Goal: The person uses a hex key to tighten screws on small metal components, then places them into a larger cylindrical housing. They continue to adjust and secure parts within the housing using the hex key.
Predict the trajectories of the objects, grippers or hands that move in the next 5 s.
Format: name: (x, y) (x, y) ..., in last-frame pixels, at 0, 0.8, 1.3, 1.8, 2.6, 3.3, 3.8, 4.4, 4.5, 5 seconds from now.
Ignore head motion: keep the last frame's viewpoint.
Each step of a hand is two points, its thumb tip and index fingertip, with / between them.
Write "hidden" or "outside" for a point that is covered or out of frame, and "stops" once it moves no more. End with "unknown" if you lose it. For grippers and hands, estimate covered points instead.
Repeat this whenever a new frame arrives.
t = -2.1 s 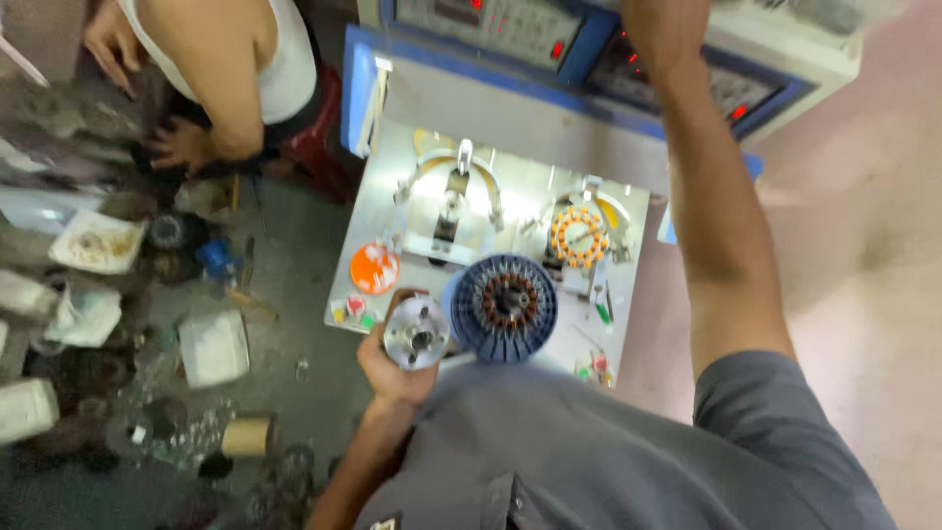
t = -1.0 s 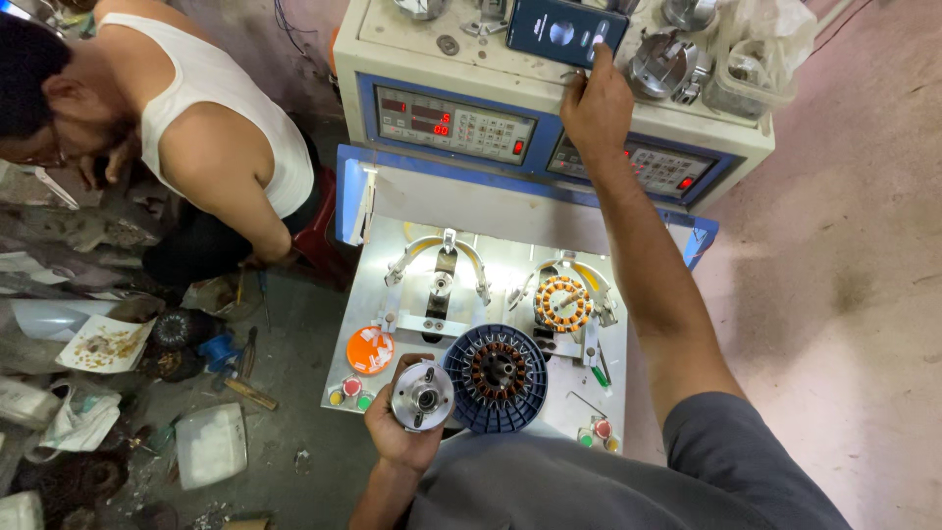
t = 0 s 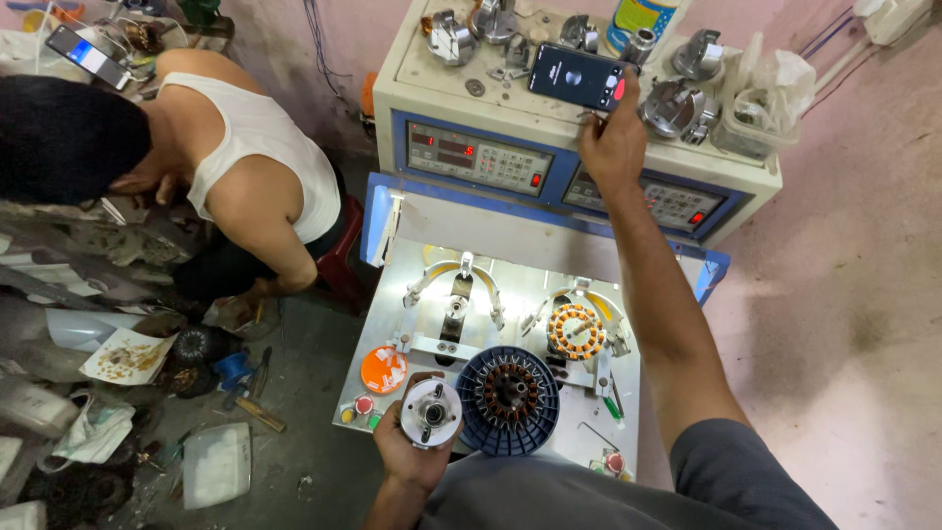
round steel fixture with hub: (431, 412) (476, 401) (512, 403) (498, 391) (497, 412) (515, 434) (506, 374) (509, 366) (509, 366) (517, 386)
small hex key: hidden hidden (557, 442) (559, 389) (525, 400) (550, 422) (531, 415) (523, 413) (526, 410) (521, 421)
left hand: (408, 397)/(434, 374) (463, 398)/(464, 364) (495, 397)/(509, 361) (494, 384)/(502, 346) (491, 379)/(510, 370) (518, 398)/(544, 409) (494, 354)/(513, 340) (480, 343)/(498, 332) (479, 343)/(499, 332) (507, 349)/(532, 350)
right hand: (593, 116)/(635, 68) (479, 425)/(489, 383) (518, 424)/(534, 389) (560, 394)/(550, 365) (530, 412)/(528, 392) (558, 432)/(556, 414) (541, 424)/(541, 409) (530, 430)/(526, 415) (535, 429)/(530, 413) (526, 430)/(523, 410)

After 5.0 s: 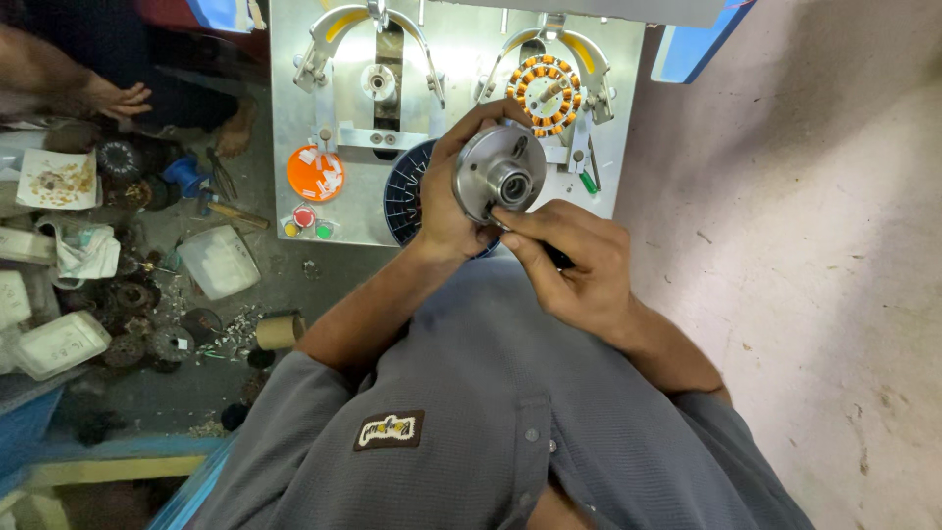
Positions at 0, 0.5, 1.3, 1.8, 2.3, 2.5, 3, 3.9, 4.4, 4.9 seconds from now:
round steel fixture with hub: (499, 174) (486, 147) (495, 166) (514, 188) (515, 181) (514, 181) (522, 183) (554, 207) (573, 224) (590, 242)
small hex key: (502, 225) (522, 195) (569, 165) (560, 162) (562, 155) (560, 159) (559, 165) hidden hidden hidden
left hand: (479, 122)/(519, 118) (440, 113)/(473, 81) (461, 108)/(514, 103) (489, 127)/(546, 125) (495, 125)/(539, 115) (488, 129)/(525, 111) (500, 133)/(530, 116) (571, 184)/(569, 146) (586, 201)/(586, 157) (612, 226)/(655, 173)
right hand: (509, 235)/(502, 212) (525, 212)/(518, 193) (574, 188)/(579, 176) (567, 161)/(569, 147) (567, 165)/(569, 143) (570, 172)/(582, 135) (574, 181)/(575, 176) (569, 215)/(546, 198) (588, 240)/(581, 227) (599, 251)/(584, 237)

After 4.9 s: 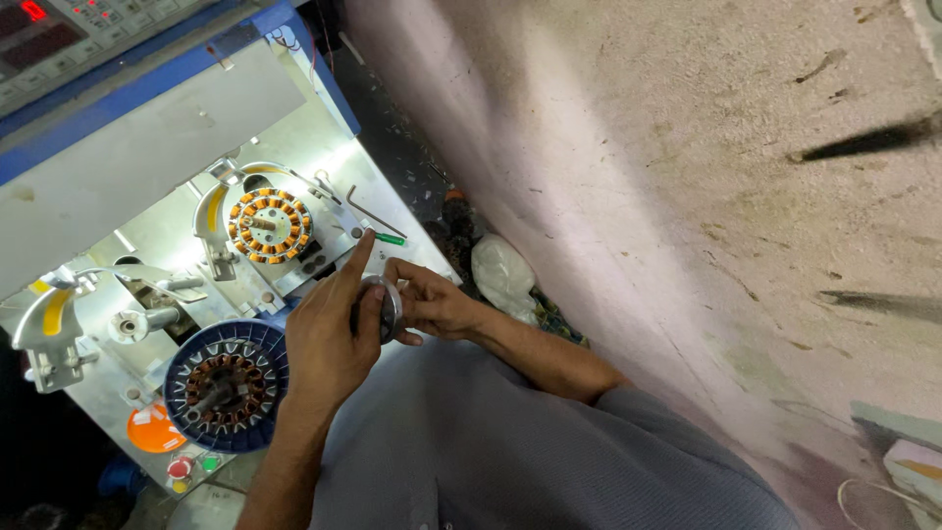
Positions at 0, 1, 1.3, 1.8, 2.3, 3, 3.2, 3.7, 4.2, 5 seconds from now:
round steel fixture with hub: (378, 309) (394, 300) (397, 297) (405, 324) (347, 341) (364, 296) (367, 293) (357, 301) (353, 301) (351, 307)
left hand: (374, 290)/(359, 231) (398, 312)/(352, 239) (425, 361)/(362, 253) (409, 342)/(379, 293) (377, 325)/(331, 292) (398, 323)/(326, 244) (414, 326)/(332, 246) (408, 323)/(333, 259) (403, 327)/(330, 258) (401, 337)/(333, 266)
right hand: (401, 302)/(391, 296) (417, 285)/(396, 270) (421, 275)/(387, 259) (415, 283)/(394, 277) (356, 364)/(362, 309) (378, 273)/(376, 273) (382, 271)/(383, 272) (365, 296)/(363, 285) (378, 287)/(378, 277) (376, 294)/(377, 282)

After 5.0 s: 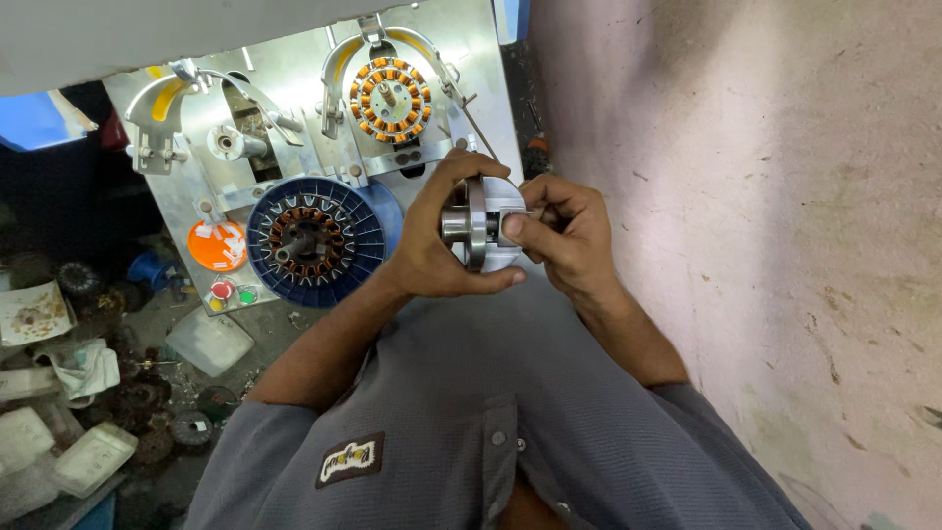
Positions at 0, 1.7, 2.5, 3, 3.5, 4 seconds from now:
round steel fixture with hub: (484, 224) (444, 220) (422, 205) (417, 221) (418, 223) (416, 193)
worn brownish rectangular block: hidden hidden (481, 229) (506, 191) (512, 184) (525, 211)
left hand: (520, 273)/(500, 174) (476, 268)/(448, 171) (459, 251)/(418, 160) (451, 264)/(411, 174) (453, 259)/(423, 180) (402, 228)/(410, 151)
right hand: (511, 221)/(510, 210) (837, 112)/outside (456, 259)/(475, 193) (464, 226)/(476, 189) (444, 228)/(475, 189) (447, 215)/(497, 196)

